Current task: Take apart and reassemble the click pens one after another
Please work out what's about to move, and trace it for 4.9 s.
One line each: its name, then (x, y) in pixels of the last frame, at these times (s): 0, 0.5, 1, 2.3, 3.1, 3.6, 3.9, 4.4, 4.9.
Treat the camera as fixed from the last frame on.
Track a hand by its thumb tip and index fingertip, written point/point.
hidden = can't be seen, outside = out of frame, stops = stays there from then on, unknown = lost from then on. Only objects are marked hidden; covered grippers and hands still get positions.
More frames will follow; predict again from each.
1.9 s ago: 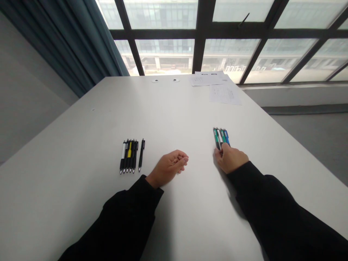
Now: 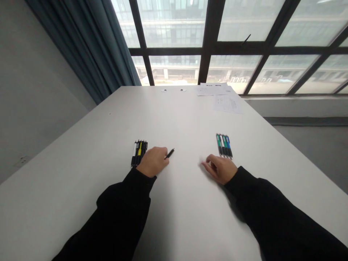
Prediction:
black click pen with white label: (167, 156) (194, 156) (213, 119) hidden (204, 124) (212, 135) (210, 133) hidden (209, 133)
left hand: (166, 158)/(165, 160) (181, 154)/(177, 145) (174, 123)/(176, 118) (174, 124)/(170, 152) (164, 111)/(174, 129) (206, 150)/(206, 143) (206, 153)/(201, 147) (204, 150)/(201, 144) (205, 153)/(201, 149)
right hand: (204, 163)/(207, 163) (230, 148)/(225, 145) (263, 121)/(264, 113) unknown

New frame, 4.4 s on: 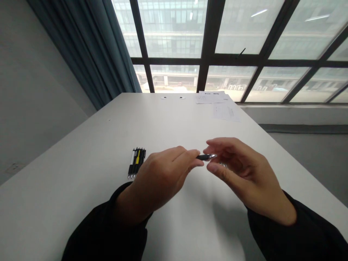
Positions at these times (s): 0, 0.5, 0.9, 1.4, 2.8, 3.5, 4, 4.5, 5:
black click pen with white label: (202, 157) (203, 160) (201, 161) (202, 161) (197, 159) (200, 159) (194, 151) (195, 154) (195, 154)
small metal pen tip: (213, 156) (212, 157) (211, 158) (210, 159) (196, 184) stops
small pen spring: hidden hidden hidden hidden (201, 158) (204, 159) (209, 150) (205, 169) (201, 184)
left hand: (201, 163)/(199, 157) (202, 166)/(199, 161) (203, 169)/(200, 159) (201, 166)/(200, 162) (201, 163)/(191, 166) (201, 164)/(194, 162) (194, 156)/(187, 158) stops
right hand: (210, 163)/(207, 152) (209, 163)/(206, 161) (207, 163)/(208, 161) (209, 163)/(209, 159) (194, 174)/(195, 172) (208, 159)/(207, 159) (211, 157)/(212, 158) (205, 183)/(204, 187) (198, 180)/(200, 177)

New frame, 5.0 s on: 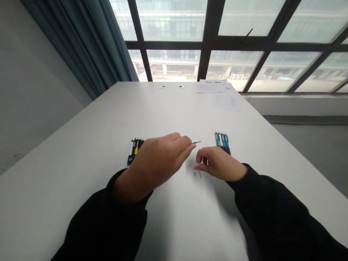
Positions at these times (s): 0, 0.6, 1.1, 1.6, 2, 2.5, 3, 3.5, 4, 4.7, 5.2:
black click pen with white label: (193, 143) (182, 143) (177, 185) (180, 188) (180, 187) (180, 187) (180, 187) (180, 187) (176, 175) (170, 177) (172, 177)
thin ink refill: (197, 142) (225, 133) (212, 184) (210, 182) (210, 182) (210, 182) (210, 182) (210, 182) (215, 172) (199, 152) (195, 152)
left hand: (192, 147)/(185, 150) (192, 142)/(190, 144) (184, 164)/(183, 166) (183, 164)/(180, 165) (177, 162)/(173, 170) (177, 162)/(173, 169) (176, 162)/(173, 169) (181, 167)/(173, 171) (180, 165)/(178, 172) (171, 172)/(178, 170) (174, 177)/(179, 174)
right hand: (197, 169)/(198, 167) (235, 125)/(235, 129) (208, 169)/(210, 173) (215, 162)/(218, 175) (218, 164)/(224, 177) (217, 165)/(223, 177) (217, 165)/(222, 177) (216, 166)/(223, 177) (215, 173)/(216, 174) (199, 149)/(203, 147) (196, 158)/(195, 137)

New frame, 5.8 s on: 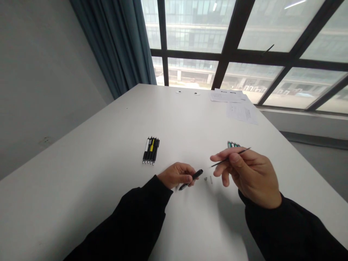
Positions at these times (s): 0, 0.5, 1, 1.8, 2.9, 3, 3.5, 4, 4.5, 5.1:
black click pen with white label: (191, 180) (192, 179) (192, 179) (193, 178) (191, 177) (191, 177) (192, 177) (192, 178) (195, 185) (189, 187)
small metal pen tip: (206, 179) (206, 179) (206, 179) (206, 179) (206, 179) (206, 179) (206, 179) (206, 179) (207, 174) (210, 166)
small pen spring: (212, 180) hidden hidden hidden (204, 164) (204, 165) (203, 165) (202, 167) (208, 167) (206, 169)
thin ink refill: (231, 157) (207, 170) (205, 168) (204, 167) (200, 166) (200, 167) hidden hidden hidden hidden
right hand: (228, 154)/(220, 157) (203, 172)/(198, 170) (204, 169)/(204, 170) (214, 179)/(212, 182) (207, 165)/(205, 163) (207, 164)/(205, 163) (207, 165)/(205, 163) (204, 169)/(199, 162) (211, 182)/(209, 185) (207, 170)/(207, 166)

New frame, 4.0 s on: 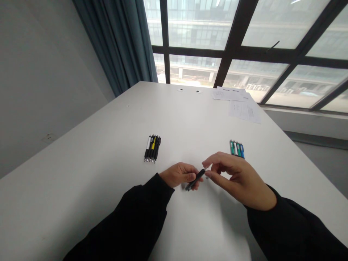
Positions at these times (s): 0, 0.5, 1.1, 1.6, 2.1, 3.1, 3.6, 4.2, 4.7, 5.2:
black click pen with white label: (196, 180) (199, 187) (193, 189) (193, 189) (194, 192) (194, 192) (195, 180) (195, 169) (196, 177) (196, 175)
small metal pen tip: (207, 178) (210, 174) (214, 169) (212, 171) (213, 179) (215, 180) (208, 163) (201, 147) (194, 202) (197, 199)
left hand: (196, 176)/(200, 181) (201, 184)/(204, 185) (197, 184)/(199, 187) (198, 184)/(198, 187) (200, 187)/(200, 190) (203, 188)/(201, 189) (198, 173)/(205, 175) (198, 169)/(200, 155) (199, 177)/(197, 150) (199, 174)/(194, 149)
right hand: (209, 172)/(204, 164) (215, 184)/(212, 187) (212, 173)/(212, 169) (211, 175)/(210, 172) (208, 174)/(215, 184) (208, 172)/(221, 185) (213, 161)/(223, 178) (194, 191)/(186, 195) (197, 188)/(195, 190) (197, 184)/(194, 186)

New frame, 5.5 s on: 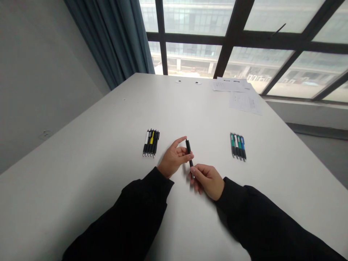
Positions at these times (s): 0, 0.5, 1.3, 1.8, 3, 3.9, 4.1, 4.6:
black click pen with white label: (190, 159) (195, 155) (230, 142) (230, 142) (233, 138) stops
glossy black click pen: (156, 144) (156, 144) (156, 144) (156, 144) (182, 154) (198, 145) stops
left hand: (194, 156)/(186, 138) (191, 150)/(177, 138) (191, 151)/(185, 145) (191, 151)/(186, 146) (185, 154)/(184, 148) (182, 145)/(180, 143) stops
right hand: (190, 167)/(192, 179) (198, 165)/(201, 169) (228, 155)/(229, 159) (226, 156)/(228, 161) (204, 155)/(205, 149) (216, 145)/(215, 146) (217, 147)/(217, 145) (218, 149)/(217, 146)

